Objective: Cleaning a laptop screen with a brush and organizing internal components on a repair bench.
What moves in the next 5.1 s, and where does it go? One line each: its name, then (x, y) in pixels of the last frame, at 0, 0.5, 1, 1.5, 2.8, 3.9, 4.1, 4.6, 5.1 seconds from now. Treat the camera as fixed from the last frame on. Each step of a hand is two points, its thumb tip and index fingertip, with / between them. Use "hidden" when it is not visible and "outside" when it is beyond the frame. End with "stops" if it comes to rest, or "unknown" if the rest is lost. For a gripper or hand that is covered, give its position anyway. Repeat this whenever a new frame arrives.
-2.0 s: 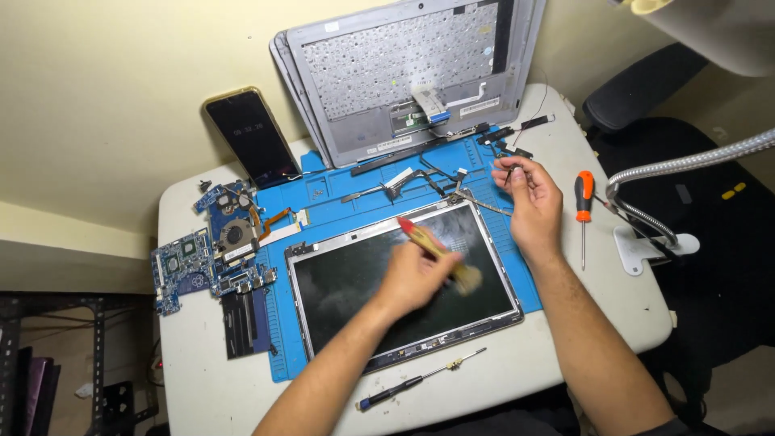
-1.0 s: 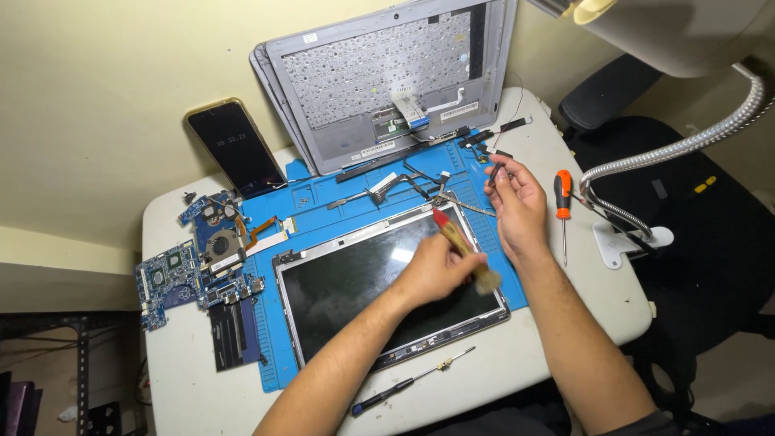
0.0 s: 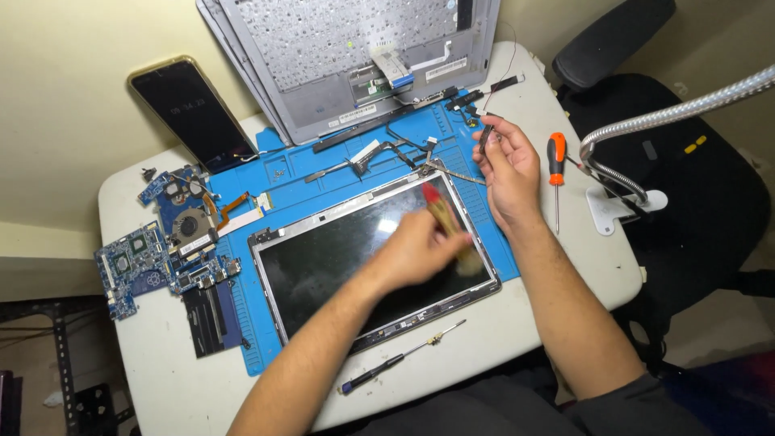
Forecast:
wooden brush with red tip: (448, 223) (379, 167) (378, 183) (407, 191) (395, 256) (320, 208) (354, 225) (364, 243) (355, 258)
small black hinge piece: (486, 137) (485, 139) (484, 141) (477, 145) (471, 148) stops
left hand: (471, 241)/(457, 239) (401, 172)/(390, 173) (404, 190)/(393, 191) (436, 197)/(422, 202) (412, 271)/(405, 267) (343, 220)/(339, 219) (373, 235)/(368, 231) (384, 257)/(376, 252) (376, 273)/(368, 272)
right hand: (489, 138)/(485, 118) (490, 138)/(486, 117) (489, 138)/(485, 120) (483, 140)/(477, 122) (476, 145)/(471, 128) stops

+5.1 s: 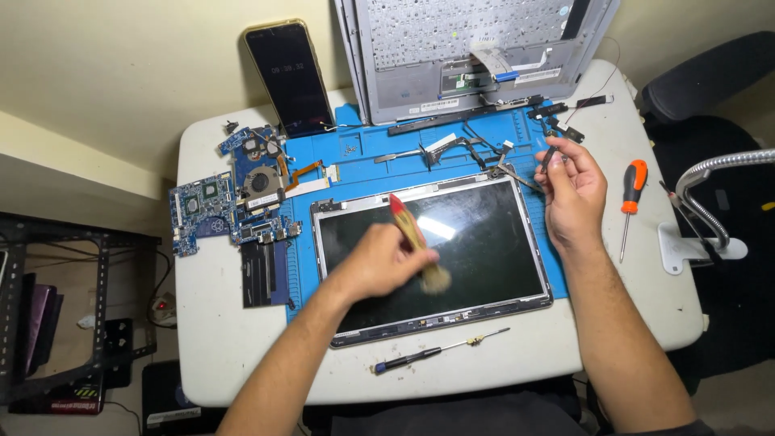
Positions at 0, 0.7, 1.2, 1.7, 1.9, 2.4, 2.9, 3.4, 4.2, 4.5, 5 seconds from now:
wooden brush with red tip: (415, 241) (376, 224) (456, 269) (544, 284) (552, 280) (545, 290) (500, 312) (461, 334) (443, 352) (402, 344) (435, 341)
small black hinge piece: (547, 159) (540, 162) (539, 163) (551, 159) (554, 158) (546, 160) (543, 164) (533, 171) (473, 209) stops
left hand: (434, 259)/(423, 257) (395, 243)/(384, 247) (476, 288)/(460, 292) (536, 309)/(533, 296) (554, 300)/(549, 288) (539, 308)/(546, 299) (502, 318)/(516, 311) (465, 337)/(467, 332) (433, 344)/(437, 346) (417, 342)/(402, 352) (451, 340)/(447, 337)
right hand: (553, 157)/(551, 139) (546, 160)/(543, 143) (545, 162)/(543, 146) (560, 155)/(555, 141) (562, 152)/(558, 137) (556, 154)/(551, 140) (547, 159)/(543, 145) (539, 166)/(534, 150) (476, 211)/(468, 201) stops

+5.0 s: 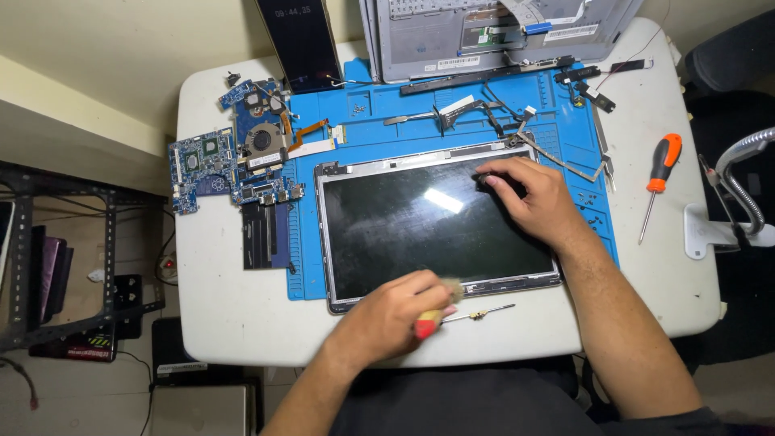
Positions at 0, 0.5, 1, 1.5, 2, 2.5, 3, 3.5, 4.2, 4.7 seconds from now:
wooden brush with red tip: (436, 310) (380, 323) (399, 322) (384, 319) (328, 313) (308, 317) (388, 324) (415, 313) (386, 302) (412, 324)
left hand: (453, 309)/(449, 306) (403, 323)/(408, 309) (420, 318)/(423, 315) (406, 316)/(409, 307) (349, 310)/(354, 305) (336, 310)/(335, 301) (363, 320)/(379, 306) (402, 300)/(433, 296) (413, 277)/(414, 302) (387, 302)/(422, 295)

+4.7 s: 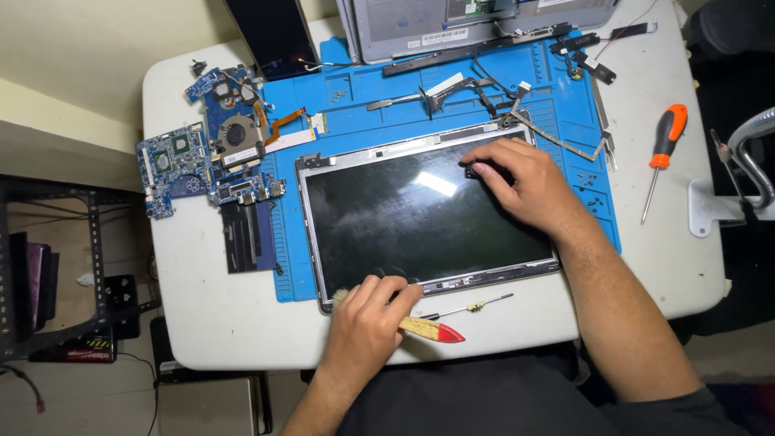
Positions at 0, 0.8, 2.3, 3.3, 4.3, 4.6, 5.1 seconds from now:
wooden brush with red tip: (404, 322) (419, 320) (427, 318) (293, 330) (279, 284) (277, 256) (281, 215)
left hand: (377, 300)/(413, 293) (409, 283)/(419, 282) (414, 283)/(420, 280) (316, 286)/(345, 281) (298, 249)/(308, 275) (298, 224)/(307, 256) (303, 197)/(302, 225)

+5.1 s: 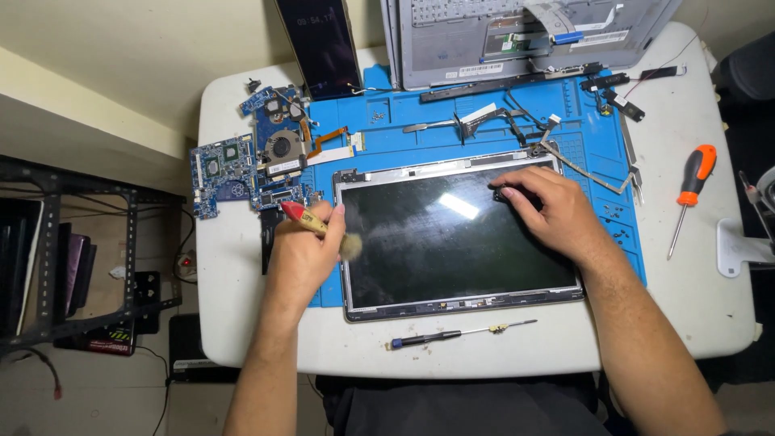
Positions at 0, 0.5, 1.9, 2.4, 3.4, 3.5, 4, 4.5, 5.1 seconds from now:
wooden brush with red tip: (320, 226) (329, 169) (371, 150) (383, 187) (385, 176) (385, 175) (359, 161) (369, 170) (389, 219)
left hand: (341, 212)/(337, 238) (342, 151)/(336, 174) (398, 145)/(381, 173) (370, 192)/(376, 174) (366, 181)/(373, 170) (369, 182)/(377, 167) (387, 148)/(371, 168) (388, 162)/(362, 175) (373, 220)/(375, 178)

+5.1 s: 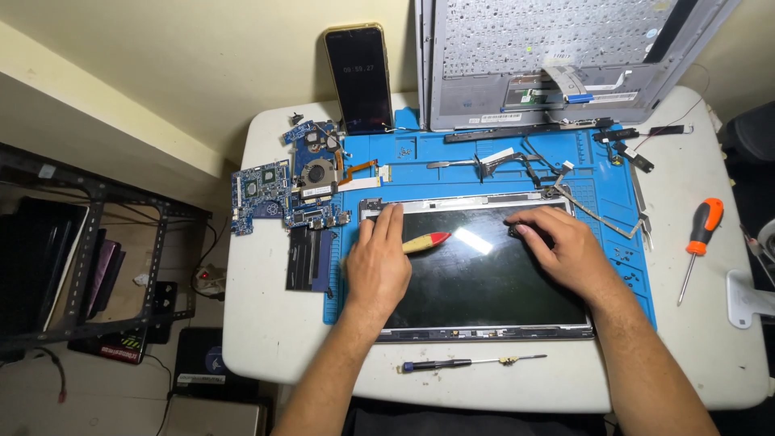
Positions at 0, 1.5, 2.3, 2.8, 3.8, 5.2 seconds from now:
wooden brush with red tip: (408, 247) (464, 146) stops
small black hinge piece: (513, 230) (515, 229) (510, 209) (403, 197) hidden hidden
left hand: (393, 247)/(398, 208) (452, 152)/(461, 144) (411, 209)/(415, 194) (387, 199)/(390, 194) (366, 194)/(370, 195) (375, 200)/(372, 195)
right hand: (518, 225)/(509, 219) (520, 224)/(509, 216) (517, 216)/(520, 189) (404, 207)/(411, 192) (389, 230)/(381, 211) (460, 265)/(458, 238)

